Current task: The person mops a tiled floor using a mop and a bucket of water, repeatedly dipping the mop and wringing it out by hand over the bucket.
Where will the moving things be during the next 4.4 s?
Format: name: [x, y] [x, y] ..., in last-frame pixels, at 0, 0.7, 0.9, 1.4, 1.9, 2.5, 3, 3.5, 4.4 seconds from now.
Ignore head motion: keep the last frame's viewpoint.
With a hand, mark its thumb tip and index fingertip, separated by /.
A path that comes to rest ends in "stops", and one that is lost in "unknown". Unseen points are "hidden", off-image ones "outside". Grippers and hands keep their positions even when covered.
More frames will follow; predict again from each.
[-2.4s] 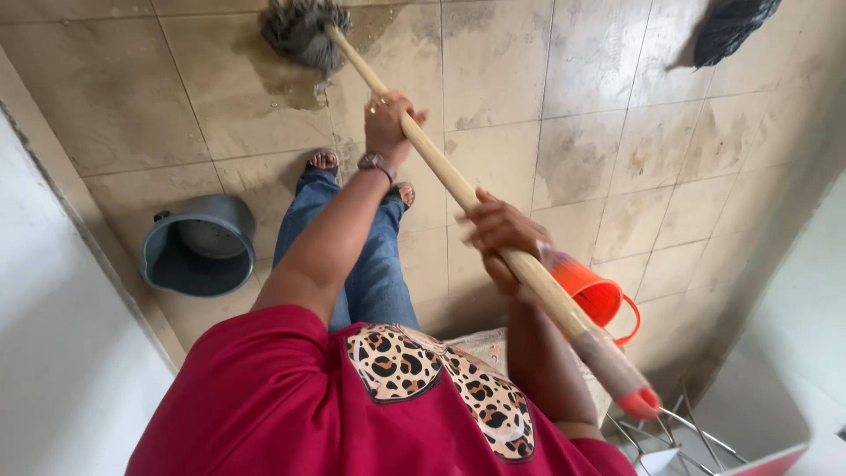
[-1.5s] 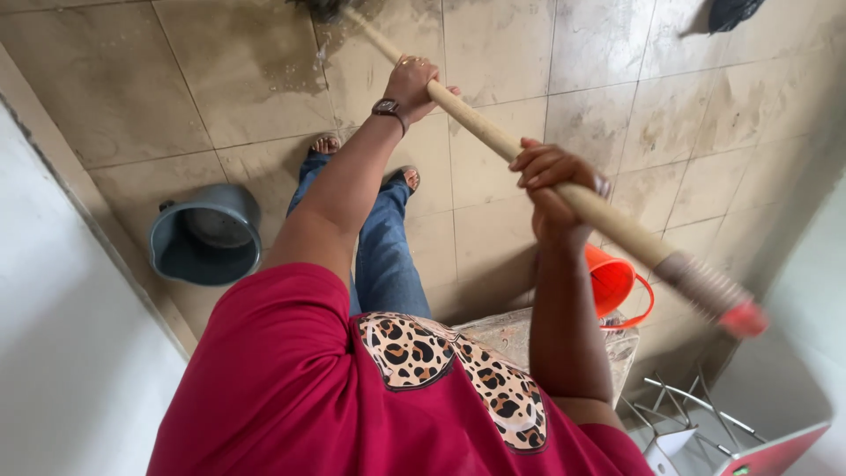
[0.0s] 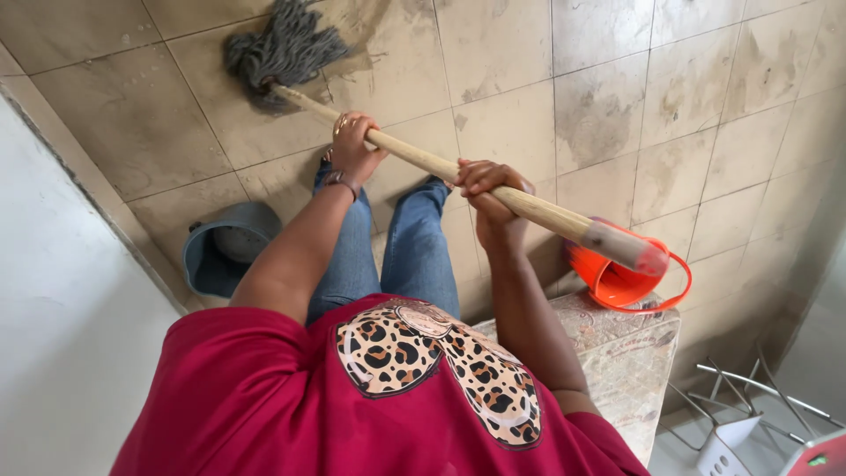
string mop with wooden handle: [412, 155] [481, 110] [478, 120] [401, 136] [499, 122] [391, 114] [507, 87] [470, 123] [447, 85]
left hand: [390, 144]/[376, 135] [475, 85]/[453, 84] [473, 98]/[446, 95] [392, 106]/[374, 111] [489, 87]/[474, 89] [373, 89]/[360, 94] [504, 61]/[488, 60] [451, 116]/[430, 118] [436, 50]/[421, 46]
right hand: [470, 192]/[477, 192] [527, 178]/[544, 182] [513, 172]/[533, 185] [447, 190]/[459, 194] [525, 177]/[539, 182] [440, 161]/[457, 166] [523, 123]/[530, 137] [528, 145]/[546, 148] [490, 167]/[505, 191]

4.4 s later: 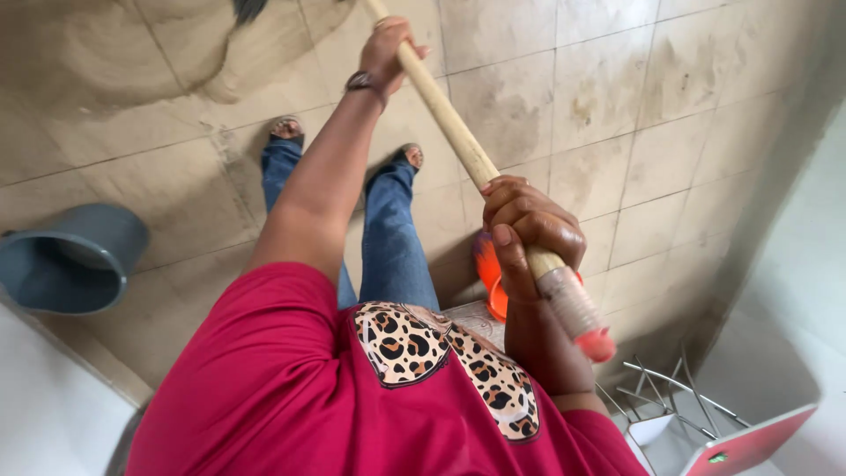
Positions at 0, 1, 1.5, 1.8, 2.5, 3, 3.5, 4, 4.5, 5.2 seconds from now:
string mop with wooden handle: [439, 106] [436, 121] [373, 157] [476, 154] [614, 155] [460, 126] [519, 102] [537, 155] [448, 83] [536, 119]
left hand: [422, 54]/[407, 50] [407, 82]/[385, 76] [363, 121]/[347, 121] [464, 108]/[448, 114] [597, 136]/[572, 128] [449, 96]/[428, 104] [517, 76]/[496, 69] [506, 137]/[499, 135] [436, 42]/[417, 43] [529, 83]/[515, 83]
right hand: [497, 227]/[511, 247] [532, 220]/[548, 226] [430, 231]/[449, 237] [543, 248]/[558, 263] [708, 240]/[713, 245] [545, 196]/[553, 203] [554, 194]/[566, 204] [640, 231]/[647, 237] [491, 166]/[509, 178] [580, 216]/[594, 230]

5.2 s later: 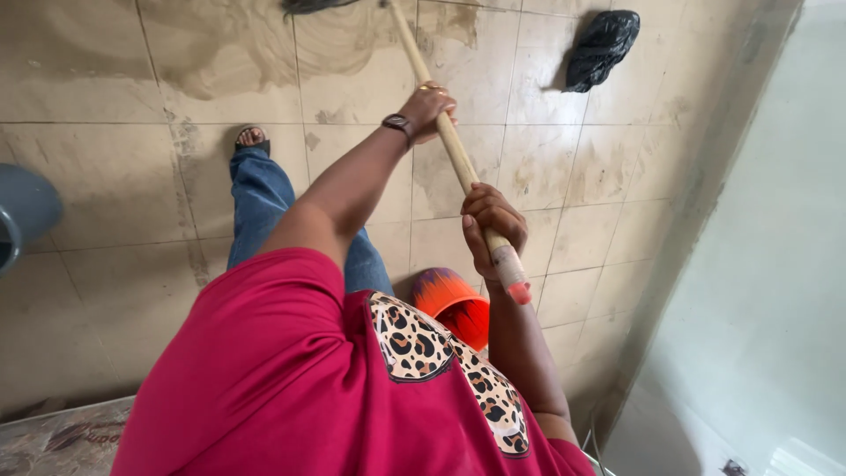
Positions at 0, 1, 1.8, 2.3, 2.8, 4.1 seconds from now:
string mop with wooden handle: [451, 140] [329, 111] [416, 157] [423, 165] [316, 136] [383, 156]
left hand: [455, 121]/[444, 119] [337, 108]/[332, 105] [432, 149]/[417, 143] [435, 163]/[418, 156] [332, 126]/[315, 129] [401, 143]/[384, 144]
right hand: [468, 213]/[479, 228] [366, 168]/[385, 178] [420, 215]/[431, 230] [429, 226]/[449, 238] [355, 205]/[376, 217] [393, 216]/[405, 229]

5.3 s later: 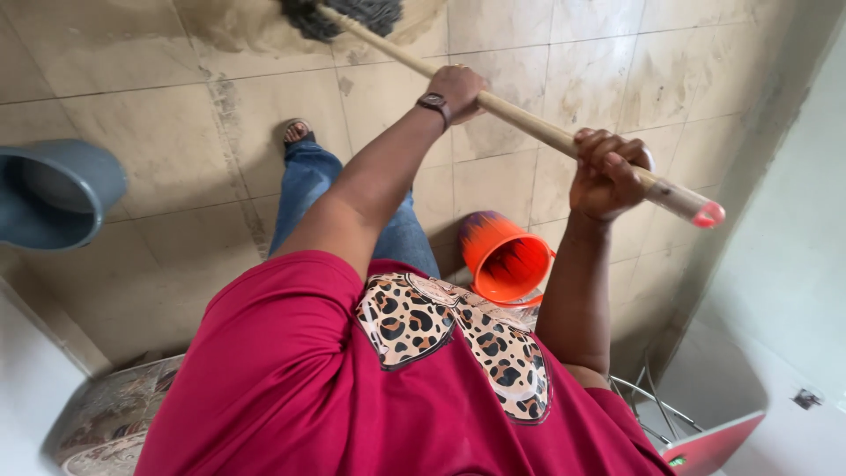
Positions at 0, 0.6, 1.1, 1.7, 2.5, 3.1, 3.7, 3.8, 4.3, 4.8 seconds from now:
string mop with wooden handle: [509, 114] [332, 106] [466, 126] [544, 134] [492, 102] [508, 121] [400, 141] [395, 141] [379, 190] [366, 171]
left hand: [486, 104]/[474, 100] [329, 86]/[312, 87] [450, 101]/[452, 103] [525, 124]/[515, 122] [494, 94]/[480, 92] [500, 118]/[488, 114] [395, 113]/[377, 120] [392, 108]/[370, 120] [377, 169]/[369, 177] [371, 118]/[362, 133]
right hand: [613, 159]/[616, 170] [384, 164]/[406, 169] [530, 183]/[540, 194] [616, 199]/[630, 205] [536, 154]/[545, 166] [591, 167]/[601, 177] [457, 197]/[472, 200] [451, 195]/[468, 199] [435, 209]/[453, 211] [402, 257]/[426, 262]

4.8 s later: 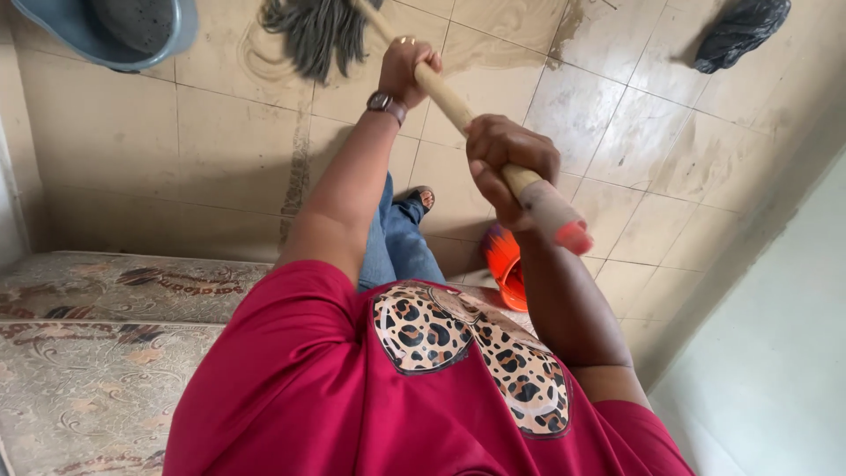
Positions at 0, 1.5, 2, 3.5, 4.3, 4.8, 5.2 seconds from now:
string mop with wooden handle: [436, 90] [448, 71] [411, 137] [395, 136] [472, 138] [497, 142] [588, 128]
left hand: [439, 55]/[424, 67] [448, 40]/[433, 47] [404, 134]/[393, 138] [390, 122]/[382, 107] [393, 162]/[377, 136] [365, 154]/[354, 133] [382, 142]/[375, 125]
right hand: [483, 163]/[505, 176] [491, 144]/[509, 154] [494, 126]/[506, 139] [454, 175]/[462, 188] [479, 130]/[478, 125] [473, 130]/[482, 115] [567, 112]/[566, 109]

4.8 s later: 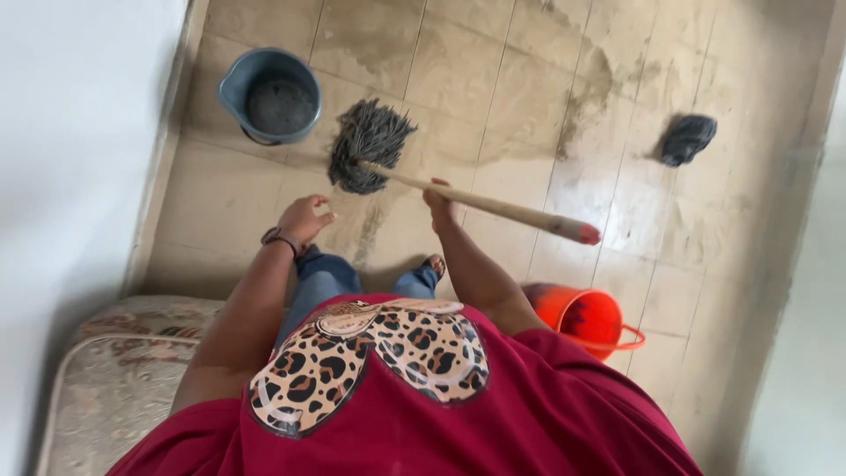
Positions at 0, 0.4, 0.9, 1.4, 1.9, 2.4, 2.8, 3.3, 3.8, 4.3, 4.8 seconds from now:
string mop with wooden handle: [443, 192] [504, 167] [550, 118] [474, 89] [412, 163] [405, 230] [440, 269] [410, 252] [394, 208] [281, 117] [301, 129]
left hand: [335, 216]/[326, 201] [349, 206]/[343, 194] [356, 192]/[350, 180] [328, 162]/[316, 149] [258, 198]/[253, 188] [256, 198]/[255, 191] [271, 214]/[270, 205] [282, 163]/[278, 156] [288, 169]/[284, 168] [281, 158]/[288, 166] [284, 156]/[289, 159]
right hand: [423, 186]/[429, 174] [486, 158]/[485, 156] [601, 93]/[590, 99] [435, 81]/[435, 81] [360, 157]/[363, 154] [359, 205]/[364, 202] [410, 240]/[410, 240] [425, 252]/[417, 251] [361, 199]/[360, 203] [288, 132]/[286, 110] [305, 136]/[304, 126]

